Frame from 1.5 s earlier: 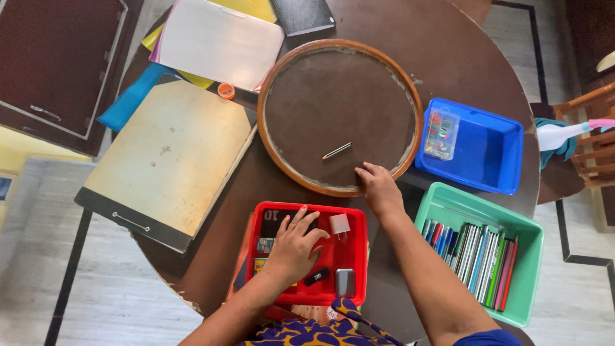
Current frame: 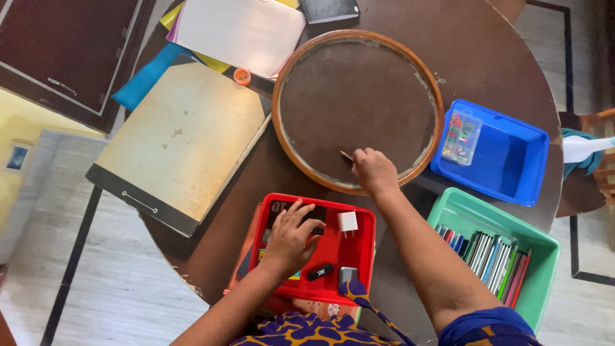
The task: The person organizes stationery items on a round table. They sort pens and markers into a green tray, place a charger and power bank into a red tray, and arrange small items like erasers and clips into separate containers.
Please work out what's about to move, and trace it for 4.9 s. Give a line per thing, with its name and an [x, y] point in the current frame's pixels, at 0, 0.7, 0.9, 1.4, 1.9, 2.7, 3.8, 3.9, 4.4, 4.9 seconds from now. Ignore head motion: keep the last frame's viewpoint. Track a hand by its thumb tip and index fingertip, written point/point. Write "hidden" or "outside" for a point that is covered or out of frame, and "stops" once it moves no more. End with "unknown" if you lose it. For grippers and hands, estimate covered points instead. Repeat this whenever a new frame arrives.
short striped pencil: [351, 159] [450, 231] [451, 244] [453, 273] stops
small round orange sharpener: [242, 76] [242, 76] [242, 76] [242, 76] [242, 76] [251, 79] [299, 156] [311, 200] [333, 248] [339, 248]
red plastic tray: [314, 249] [314, 249] [314, 249] [314, 249] [324, 244] [317, 251] [317, 244] [318, 246] [322, 241] [329, 249]
left hand: [317, 240]/[320, 226] [305, 254]/[310, 246] [305, 257]/[309, 248] [271, 246]/[272, 223] [266, 232]/[258, 208] [265, 100]/[254, 80] [300, 165]/[300, 153] [307, 212]/[309, 199] [324, 258]/[335, 247] [285, 249]/[281, 212]
right hand: [357, 163]/[359, 163] [438, 237]/[455, 231] [439, 261]/[452, 256] [373, 255]/[386, 241] [374, 266]/[381, 255] [362, 274]/[365, 271] [366, 268]/[368, 261] [366, 268]/[368, 261] [371, 268]/[372, 264] [379, 269]/[382, 269]

